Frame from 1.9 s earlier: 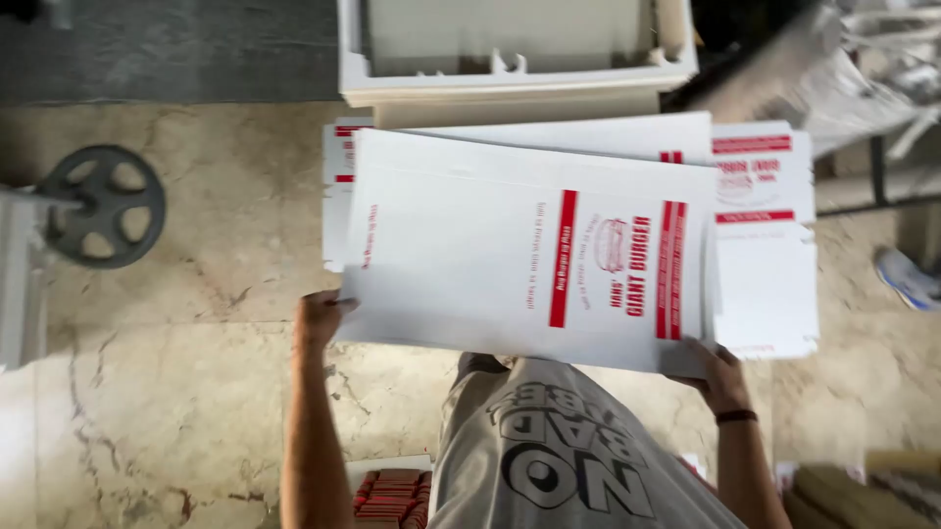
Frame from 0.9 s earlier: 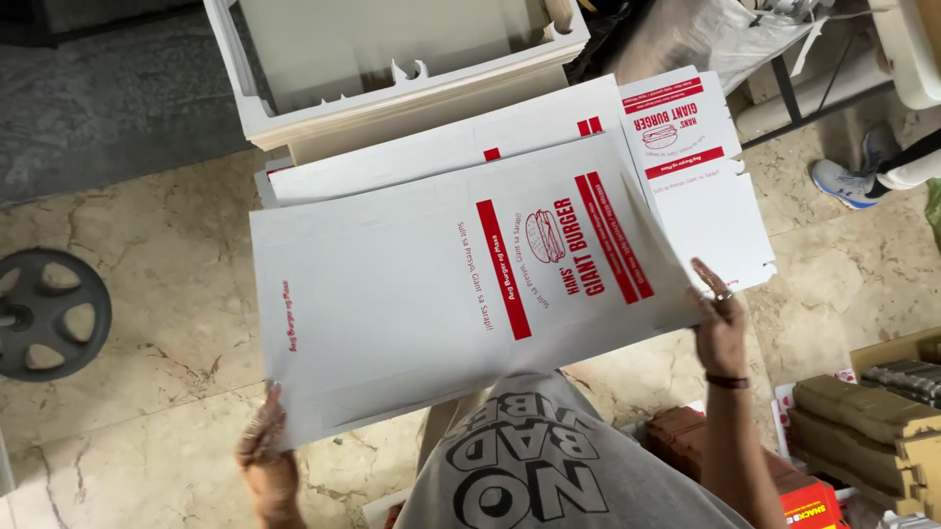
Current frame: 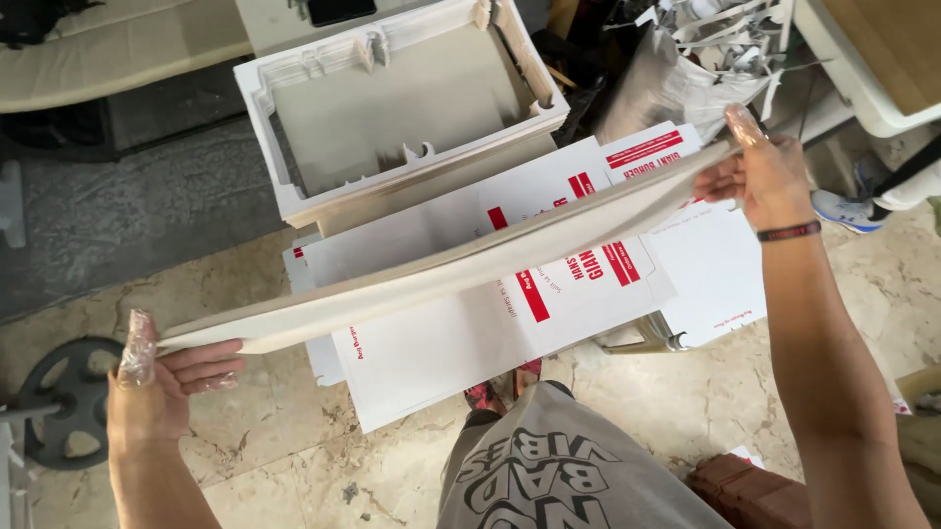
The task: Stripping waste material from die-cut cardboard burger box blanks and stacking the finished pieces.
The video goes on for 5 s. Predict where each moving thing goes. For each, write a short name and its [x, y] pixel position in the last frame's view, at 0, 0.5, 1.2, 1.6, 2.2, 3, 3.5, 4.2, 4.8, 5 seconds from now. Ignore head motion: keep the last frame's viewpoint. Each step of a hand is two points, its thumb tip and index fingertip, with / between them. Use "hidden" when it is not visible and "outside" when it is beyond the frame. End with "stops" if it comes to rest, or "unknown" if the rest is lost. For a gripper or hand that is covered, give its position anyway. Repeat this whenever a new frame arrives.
bunch of white and red burger box blanks: [448, 272] [481, 310] [497, 307] [492, 308] [491, 294] [471, 321] [468, 321] [471, 300] [493, 313] [485, 305]
left hand: [135, 316]/[194, 318] [243, 504]/[275, 423] [384, 415]/[337, 417] [656, 317]/[595, 269] [624, 313]/[597, 269] [572, 241]/[570, 208] [583, 258]/[579, 232] [578, 239]/[570, 217] [499, 295]/[506, 281] [509, 375]/[521, 350]
right hand: [723, 109]/[722, 142] [700, 309]/[705, 286] [666, 322]/[650, 324] [660, 326]/[675, 363] [674, 336]/[667, 349] [606, 227]/[623, 246] [613, 181]/[612, 186] [584, 204]/[608, 179] [696, 264]/[713, 251] [606, 386]/[596, 382]

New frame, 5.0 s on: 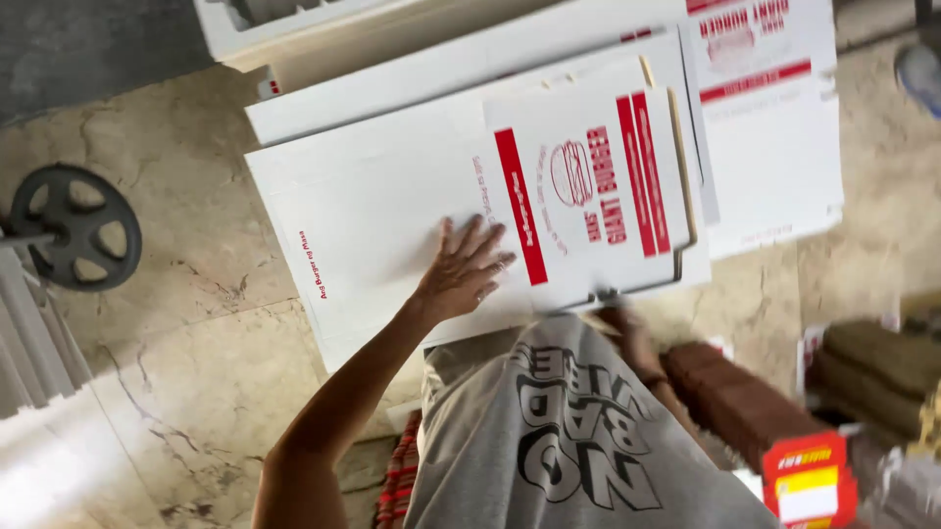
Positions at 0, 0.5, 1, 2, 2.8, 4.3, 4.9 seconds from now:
bunch of white and red burger box blanks: [478, 198] [488, 180] [482, 179] [492, 182] [496, 202] [493, 186] [477, 210]
left hand: [494, 286]/[512, 260] [505, 286]/[550, 265] [505, 277]/[559, 271] [497, 285]/[559, 268] [525, 305]/[536, 257] [293, 162]/[310, 148] [383, 338]/[399, 279]
right hand: [600, 307]/[591, 297] [540, 286]/[540, 299] [533, 283]/[536, 287] [531, 288]/[528, 325] [526, 289]/[532, 311] [437, 323]/[448, 340] [368, 356]/[371, 378]

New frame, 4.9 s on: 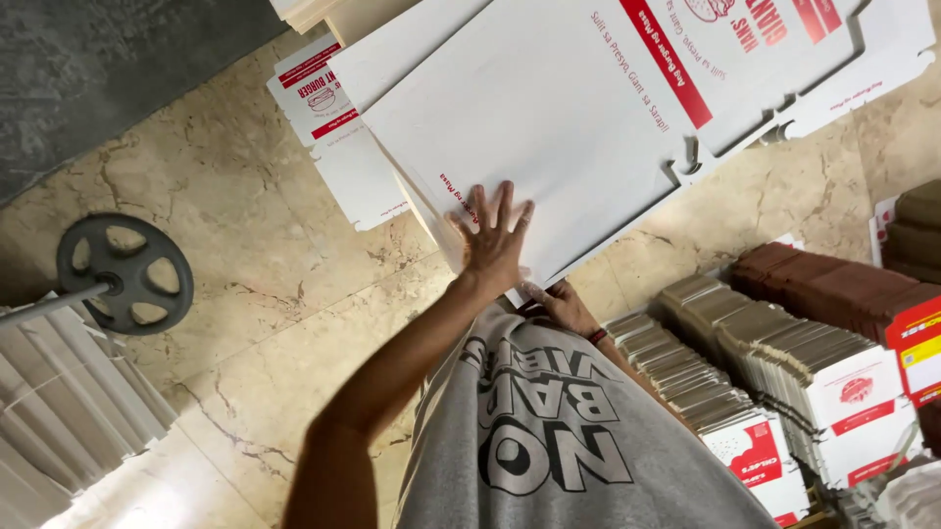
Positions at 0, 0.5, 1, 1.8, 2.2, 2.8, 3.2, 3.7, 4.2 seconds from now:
bunch of white and red burger box blanks: [610, 103] [611, 104] [614, 104] [615, 104] [625, 92] [634, 78] [664, 91] outside [613, 95]
left hand: [524, 271]/[529, 205] [508, 273]/[537, 202] [492, 245]/[535, 188] [489, 222]/[523, 142] [504, 167]/[522, 135] outside outside outside [495, 236]/[478, 218]
right hand: [518, 291]/[524, 313] [521, 272]/[531, 303] [524, 291]/[526, 285] [523, 301]/[527, 299] [525, 291]/[530, 324] [617, 205]/[602, 208] [615, 225]/[608, 220] outside outside

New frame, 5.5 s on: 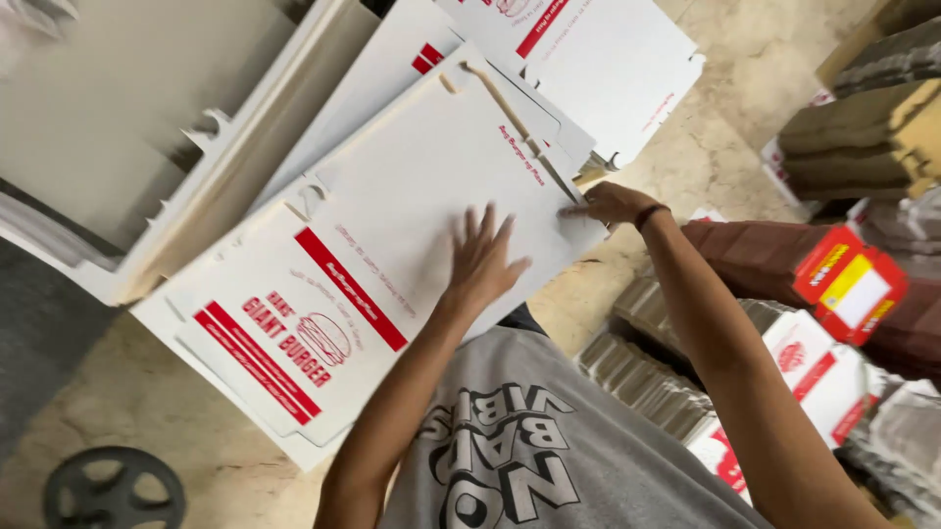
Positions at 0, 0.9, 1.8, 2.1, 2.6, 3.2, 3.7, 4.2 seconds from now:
left hand: [529, 262]/[512, 214] [562, 236]/[538, 176] [555, 239]/[535, 169] [543, 236]/[532, 168] [554, 229]/[550, 182] [463, 313]/[446, 262] [446, 325]/[440, 269] [432, 329]/[438, 266]
right hand: [563, 213]/[583, 211] [577, 226]/[575, 249] [572, 218]/[570, 242] [569, 208]/[582, 255] [581, 209]/[582, 241] [549, 277]/[539, 286] [472, 322]/[475, 332] [465, 315]/[463, 340]

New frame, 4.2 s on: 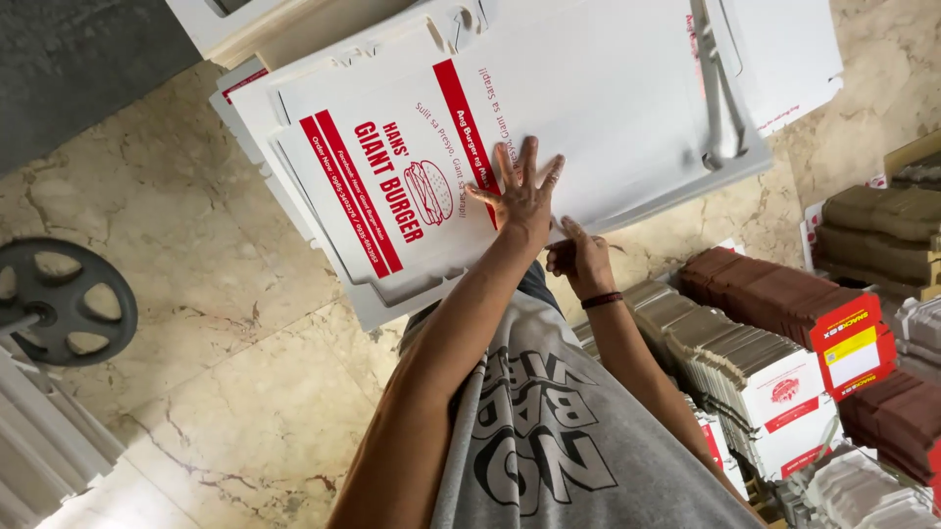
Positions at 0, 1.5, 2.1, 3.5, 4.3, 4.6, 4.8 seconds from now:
bunch of white and red burger box blanks: [507, 132] [522, 122] [502, 142] [502, 150] [521, 127] [523, 129] [526, 136]
left hand: [523, 221]/[560, 157] [432, 180]/[388, 146] [362, 291]/[367, 290] [346, 247]/[346, 257] [346, 239]/[349, 252] [350, 245]/[353, 265] [345, 246]/[349, 277]
right hand: [563, 220]/[548, 244] [609, 261]/[607, 283] [713, 140]/[722, 135] [712, 45]/[725, 54] [711, 40]/[727, 44] [711, 35]/[725, 47] [717, 28]/[732, 39]

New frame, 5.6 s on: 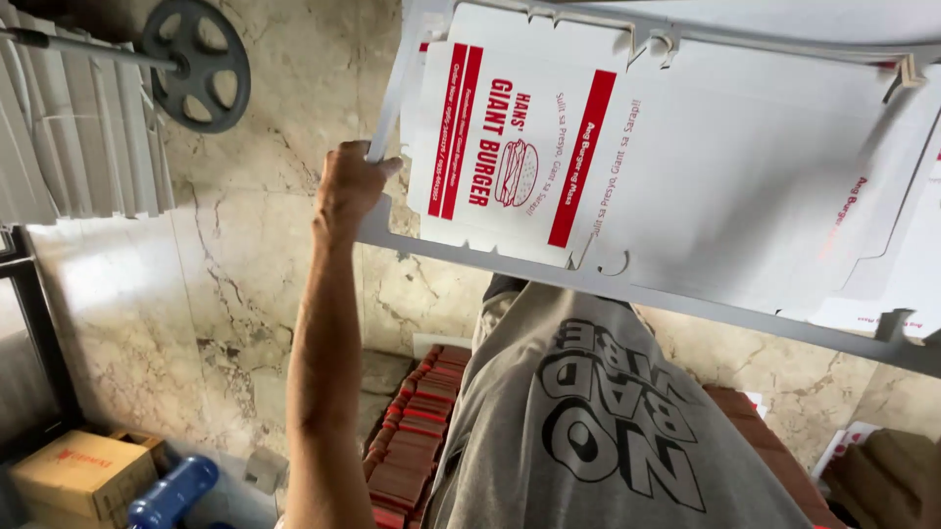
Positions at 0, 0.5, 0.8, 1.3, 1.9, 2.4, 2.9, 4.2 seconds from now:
bunch of white and red burger box blanks: [647, 169] [631, 175] stops
white cardboard waste frame: [669, 176] [640, 175] [647, 184] [717, 89] outside outside outside outside
left hand: [406, 168]/[381, 156] [427, 183]/[402, 162] [415, 173]/[410, 180] [366, 108]/[357, 104] outside outside outside outside
right hand: [888, 215]/[884, 208] [868, 213]/[876, 227] [896, 207]/[899, 225] outside outside outside outside outside

